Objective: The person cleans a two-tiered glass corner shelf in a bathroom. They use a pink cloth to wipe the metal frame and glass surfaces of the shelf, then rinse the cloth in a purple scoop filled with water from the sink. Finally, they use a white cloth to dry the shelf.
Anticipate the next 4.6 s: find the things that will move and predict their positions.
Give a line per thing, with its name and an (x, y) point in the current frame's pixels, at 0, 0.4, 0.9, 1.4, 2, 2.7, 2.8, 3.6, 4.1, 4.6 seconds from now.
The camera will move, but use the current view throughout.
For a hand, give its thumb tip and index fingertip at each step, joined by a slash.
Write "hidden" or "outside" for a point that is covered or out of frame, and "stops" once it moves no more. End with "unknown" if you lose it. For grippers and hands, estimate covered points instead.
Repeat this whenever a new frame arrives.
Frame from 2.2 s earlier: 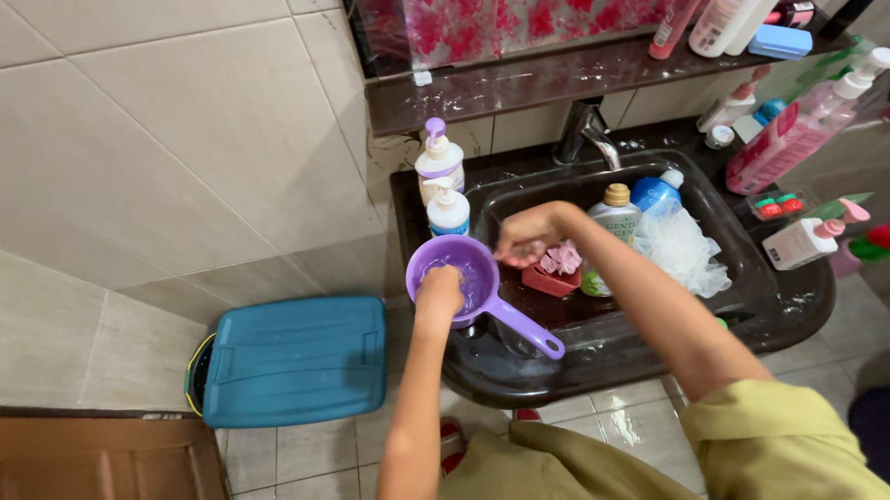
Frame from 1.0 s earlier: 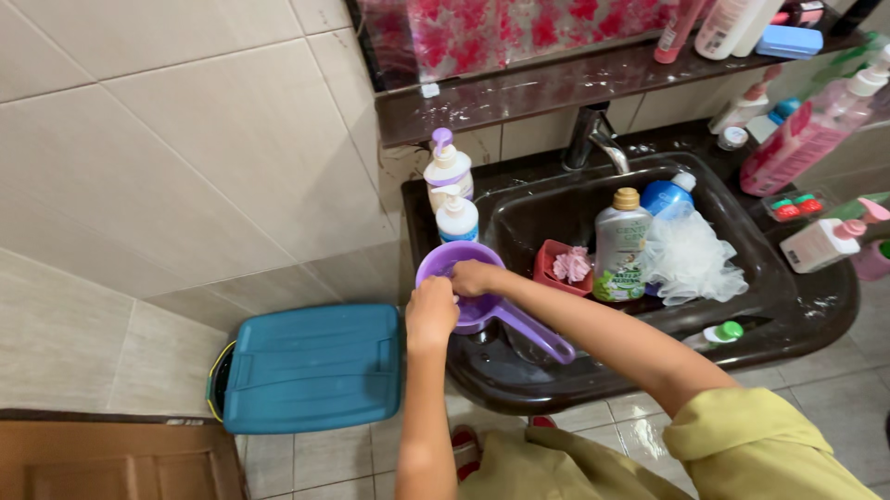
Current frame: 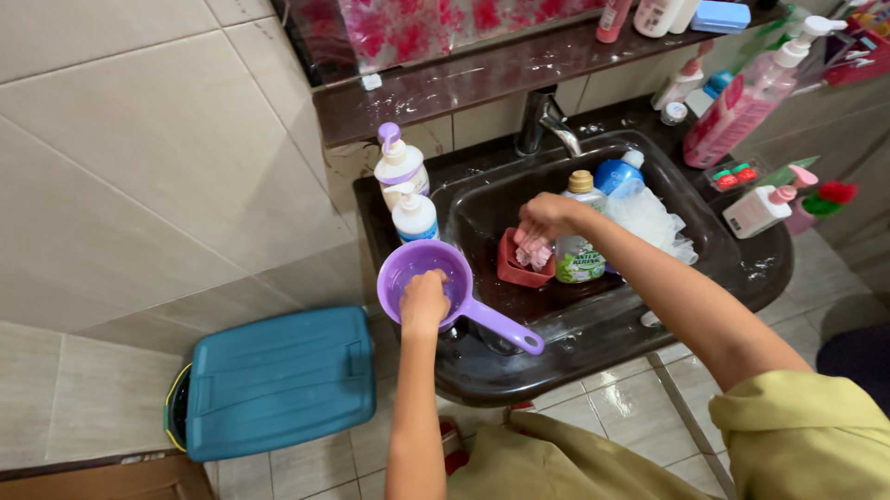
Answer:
left hand: (441, 295)/(446, 278) (439, 286)/(436, 286) (423, 279)/(424, 274) (425, 267)/(419, 275) (463, 265)/(458, 251) (495, 263)/(490, 236) (523, 264)/(516, 238) (724, 314)/(726, 290) (734, 338)/(743, 307) (730, 332)/(722, 331)
right hand: (522, 216)/(520, 235) (535, 231)/(531, 230) (451, 301)/(444, 298) (452, 284)/(449, 282) (461, 285)/(465, 284) (509, 272)/(520, 278) (551, 270)/(555, 269) (804, 393)/(837, 372) (837, 400)/(830, 406) (801, 370)/(806, 396)

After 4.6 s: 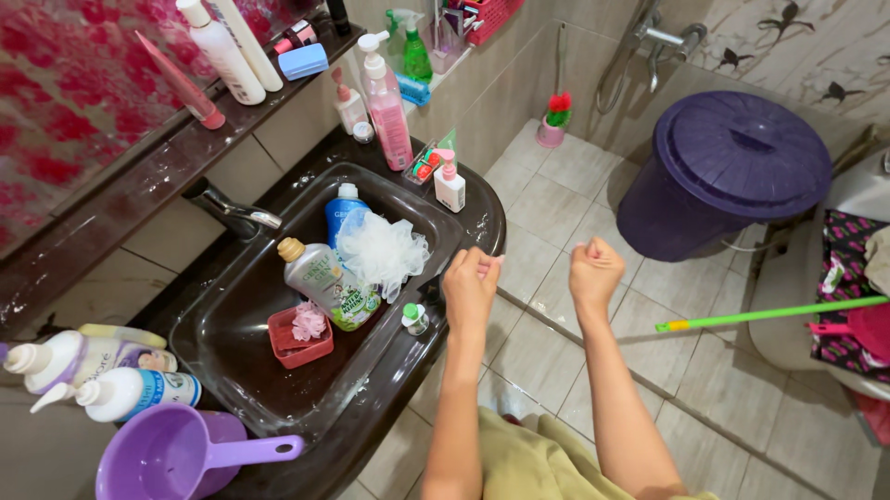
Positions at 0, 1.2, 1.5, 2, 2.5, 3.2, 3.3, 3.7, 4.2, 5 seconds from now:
left hand: (497, 260)/(490, 264) (525, 127)/(503, 106) (543, 68)/(522, 52) (537, 10)/outside outside outside outside outside outside outside
right hand: (580, 246)/(593, 264) (526, 127)/(537, 99) (558, 73)/(563, 48) (543, 32)/(545, 19) (500, 32)/(504, 46) outside outside outside outside outside

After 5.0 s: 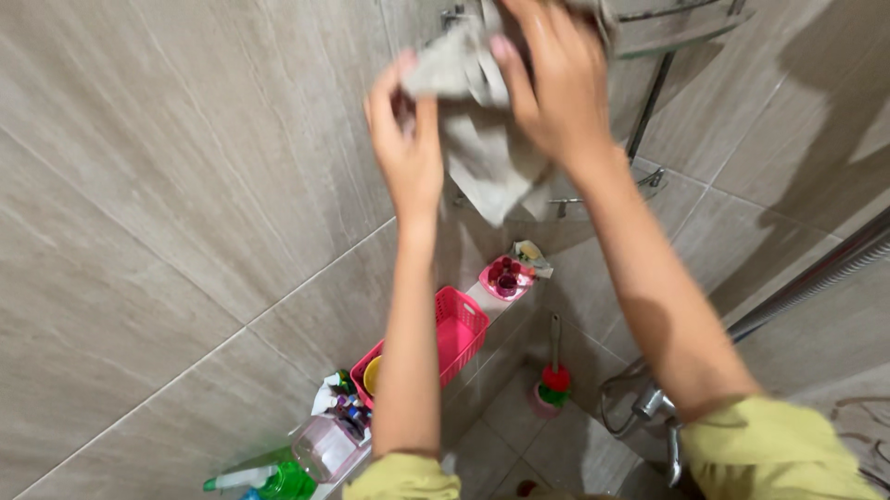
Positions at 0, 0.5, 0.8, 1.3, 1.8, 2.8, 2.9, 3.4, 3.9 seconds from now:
grey-white cloth: (480, 111) (474, 44) (484, 39) (555, 22) outside (463, 35) (439, 72) (510, 168) (524, 168)
left hand: (426, 91)/(406, 64) (440, 16)/outside (469, 19)/outside outside outside (450, 47)/(421, 42) (420, 86)/(392, 84) (475, 110)/(456, 90) (445, 62)/(451, 24)
right hand: (511, 54)/(516, 16) (469, 12)/(486, 9) (495, 9)/(512, 11) outside outside (484, 36)/outside (450, 84)/(469, 43) (510, 144)/(522, 122) (518, 135)/(523, 113)

